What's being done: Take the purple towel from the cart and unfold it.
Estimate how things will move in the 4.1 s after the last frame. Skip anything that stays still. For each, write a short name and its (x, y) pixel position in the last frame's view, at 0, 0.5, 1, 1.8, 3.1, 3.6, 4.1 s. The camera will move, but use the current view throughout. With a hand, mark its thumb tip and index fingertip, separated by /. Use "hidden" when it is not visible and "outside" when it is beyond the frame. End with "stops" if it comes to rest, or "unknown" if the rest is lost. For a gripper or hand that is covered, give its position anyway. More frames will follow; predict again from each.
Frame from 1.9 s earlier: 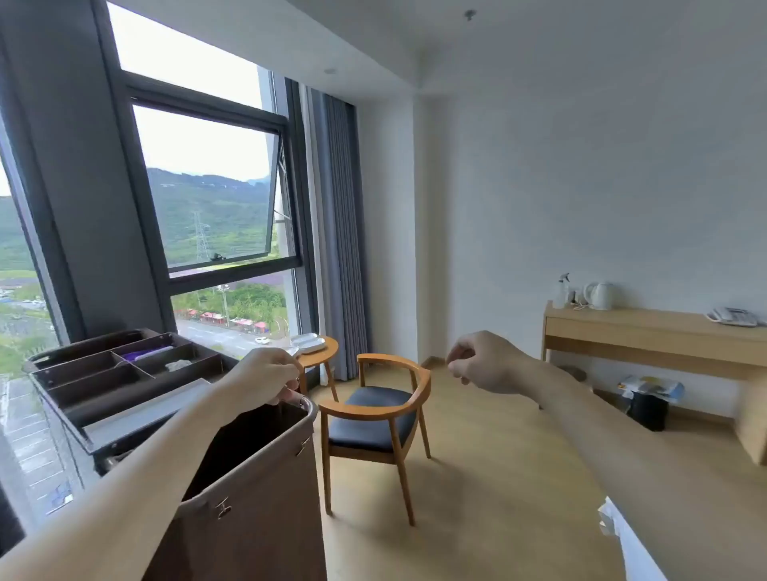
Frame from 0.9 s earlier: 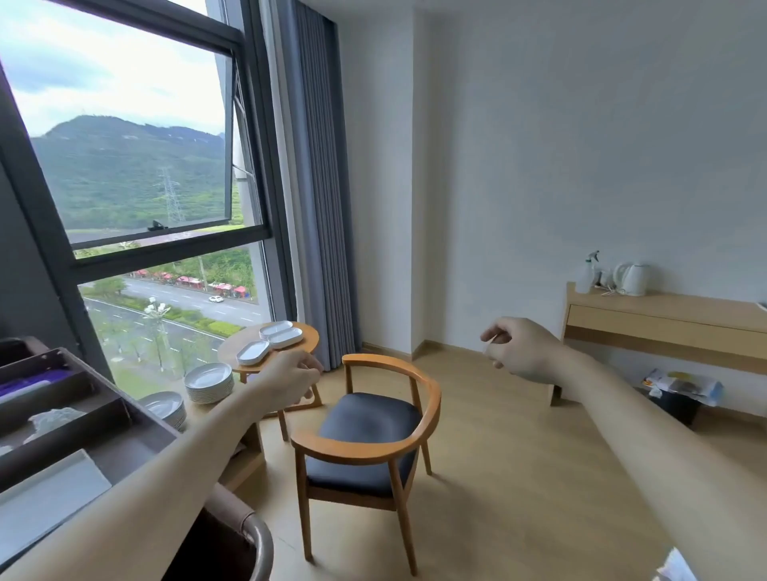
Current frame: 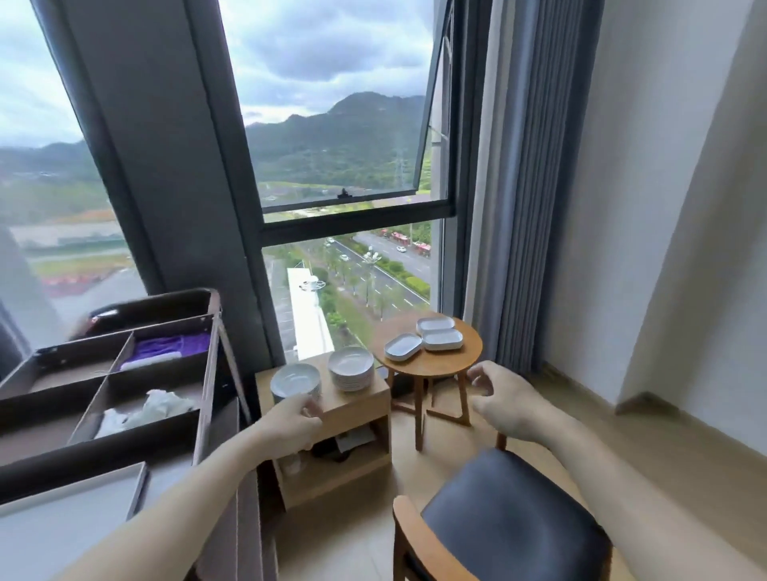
purple towel: (170, 347) (170, 347) (170, 347) (170, 347) (190, 286) (327, 270) (379, 327)
left hand: (316, 425)/(320, 416) (257, 354)/(263, 350) (196, 353)/(204, 349) (137, 340)/(147, 335) (174, 288)/(176, 282) (321, 266)/(318, 271) (371, 320)/(370, 326)
right hand: (469, 399)/(466, 380) (370, 306)/(367, 303) (304, 308)/(300, 309) (199, 303)/(194, 303) (194, 279)/(197, 277) (333, 264)/(334, 263) (377, 318)/(376, 320)

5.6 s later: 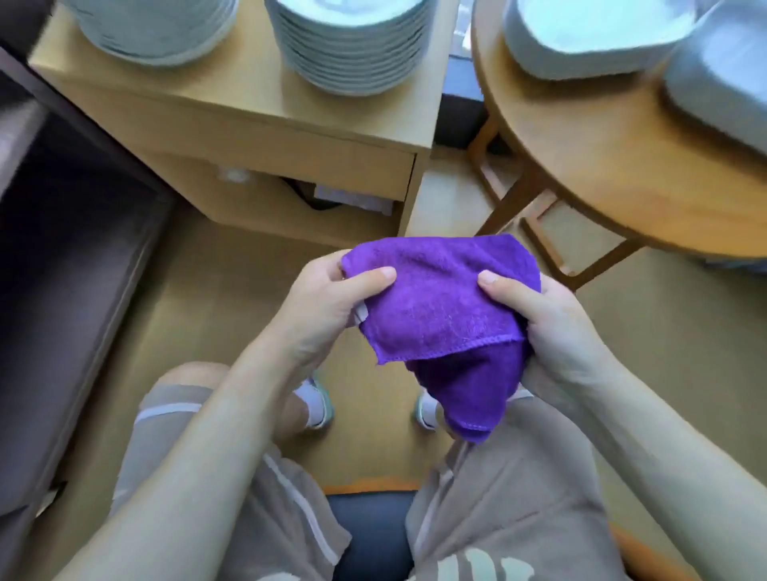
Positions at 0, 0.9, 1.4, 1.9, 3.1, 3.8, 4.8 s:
purple towel: (446, 323) (408, 268) (377, 197) (376, 237) (392, 194) (381, 163) (385, 161)
left hand: (398, 274)/(398, 269) (357, 180)/(372, 183) (342, 76)/(355, 81) (311, 168)/(348, 113) (347, 128)/(330, 98) (315, 31)/(356, 72) (320, 111)/(291, 90)
right hand: (478, 278)/(468, 271) (477, 229)/(478, 231) (441, 170)/(452, 168) (462, 176)/(457, 167) (418, 148)/(401, 136) (441, 113)/(405, 105) (471, 93)/(420, 87)

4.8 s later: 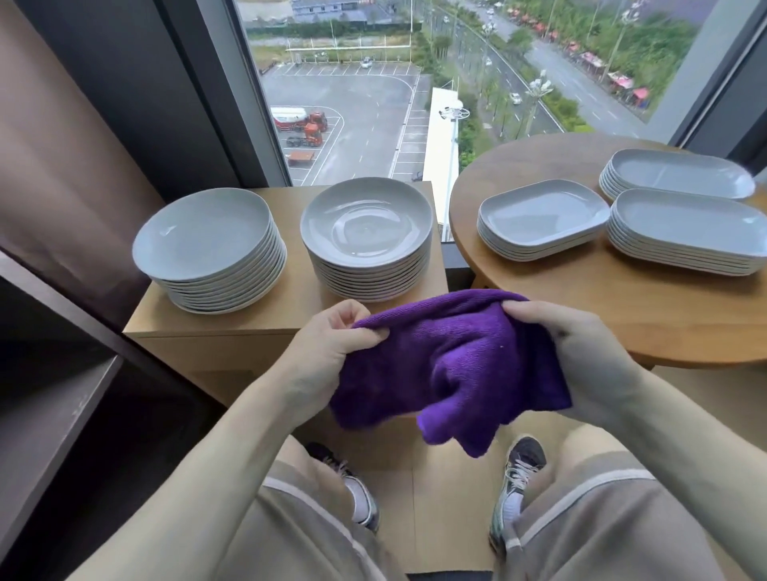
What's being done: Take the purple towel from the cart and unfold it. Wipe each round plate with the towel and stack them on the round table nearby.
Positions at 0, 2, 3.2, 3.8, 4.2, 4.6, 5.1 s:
purple towel: (453, 365) (448, 350) (509, 312) (455, 325) (475, 363) (472, 386) (475, 335)
round white plate: (367, 222) (367, 222) (352, 253) (438, 372) (461, 375) (445, 355) (437, 361)
left hand: (389, 337)/(365, 327) (386, 330)/(392, 318) (308, 281)/(313, 261) (397, 344)/(438, 340) (389, 305)/(434, 318) (359, 300)/(431, 328) (367, 296)/(414, 301)
right hand: (506, 309)/(468, 312) (468, 342)/(453, 310) (503, 286)/(521, 249) (453, 353)/(444, 311) (435, 388)/(405, 322) (410, 420)/(376, 365) (469, 355)/(457, 310)

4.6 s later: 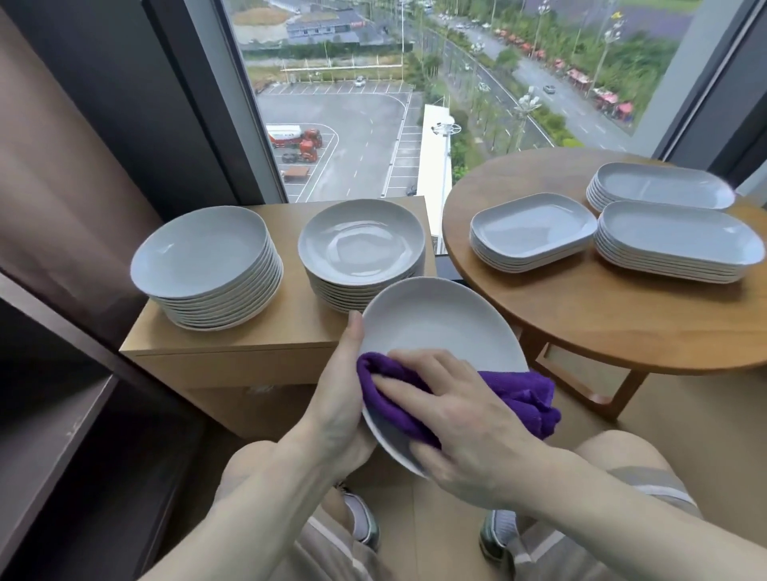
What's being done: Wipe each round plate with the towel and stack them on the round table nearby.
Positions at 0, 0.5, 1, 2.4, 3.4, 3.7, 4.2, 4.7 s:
purple towel: (467, 395) (470, 345) (422, 421) (509, 364) (694, 353) (689, 367) (682, 360) (677, 346)
round white plate: (441, 365) (434, 372) (427, 362) (463, 366) (597, 309) (597, 307) (585, 295) (578, 277)
left hand: (357, 313)/(426, 339) (364, 309)/(410, 313) (346, 310)/(401, 323) (383, 325)/(433, 317) (525, 294)/(532, 300) (530, 297)/(538, 272) (515, 292)/(509, 292) (509, 278)/(513, 291)
right hand: (408, 430)/(374, 376) (464, 365)/(452, 321) (410, 448)/(380, 418) (483, 332)/(474, 324) (680, 275)/(693, 284) (675, 290)/(682, 300) (664, 292)/(670, 285) (659, 272)/(668, 268)

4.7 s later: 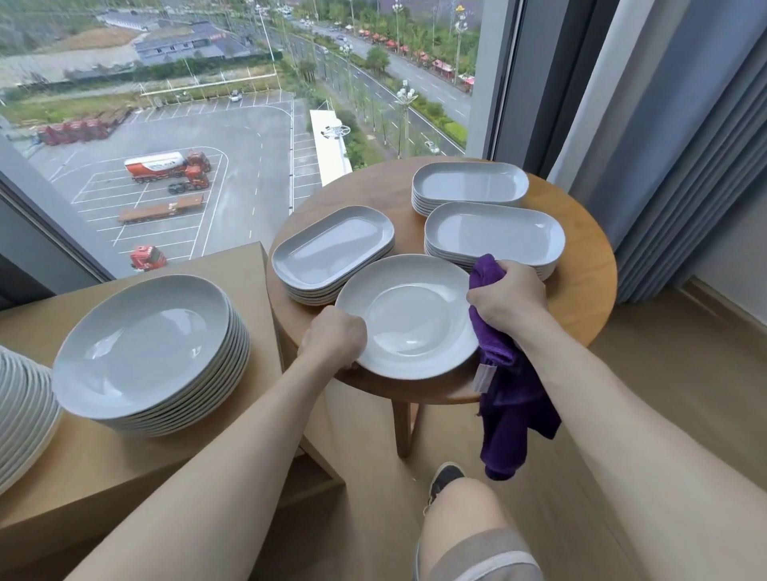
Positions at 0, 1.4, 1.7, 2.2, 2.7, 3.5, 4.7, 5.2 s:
purple towel: (508, 371) (348, 434) (330, 454) (298, 497) (286, 531) outside (277, 562) (262, 484)
round white plate: (410, 315) (424, 291) stops
round white plate: (141, 345) (131, 348) (118, 364) (53, 474) (146, 555) (181, 542) outside outside
left hand: (341, 334)/(353, 344) (102, 413)/(116, 426) (107, 420)/(103, 424) (27, 557)/(40, 461) (57, 509)/(143, 476) (78, 494)/(178, 486) (93, 510)/(181, 555) (44, 494)/(125, 460)
right hand: (478, 296)/(484, 291) (312, 376)/(315, 369) (286, 390)/(290, 378) (259, 408)/(241, 409) (230, 455)/(233, 425) outside outside (199, 578)/(218, 533)

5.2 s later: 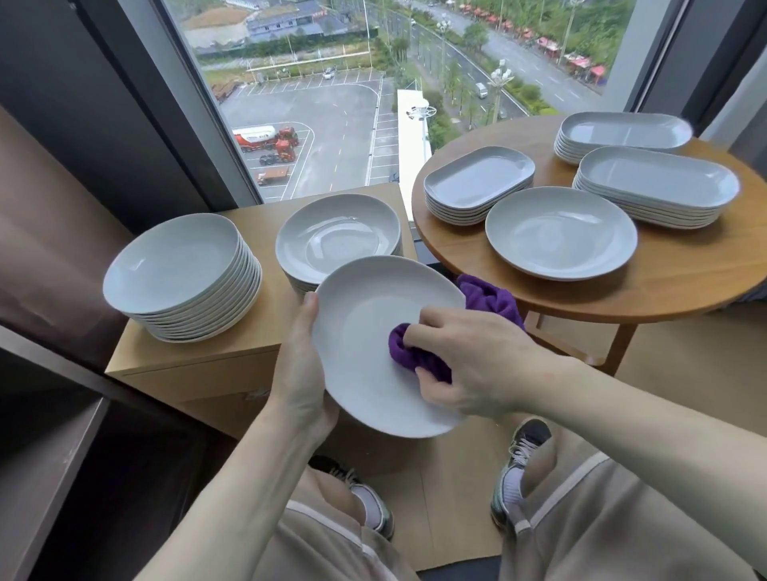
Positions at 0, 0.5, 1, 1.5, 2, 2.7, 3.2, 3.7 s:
purple towel: (461, 321) (490, 351) (586, 285) (639, 261) (627, 262) (527, 316) (494, 350) (495, 340)
round white plate: (393, 345) (460, 335) (497, 202) (574, 213) (573, 217) (593, 212) stops
round white plate: (338, 235) (338, 235) (338, 235) (338, 235) (338, 235) (338, 235) (338, 237) (329, 294)
left hand: (320, 293)/(362, 287) (360, 297)/(403, 306) (392, 203)/(421, 201) (483, 217)/(488, 233) (524, 223)/(487, 238) (302, 255)/(311, 287) (317, 264)/(312, 266) (296, 337)/(304, 288)
right hand: (418, 370)/(419, 354) (401, 385)/(410, 369) (553, 207)/(552, 211) (664, 170)/(657, 180) (622, 169)/(604, 184) (508, 238)/(500, 247) (459, 281)/(451, 289) (465, 267)/(457, 268)

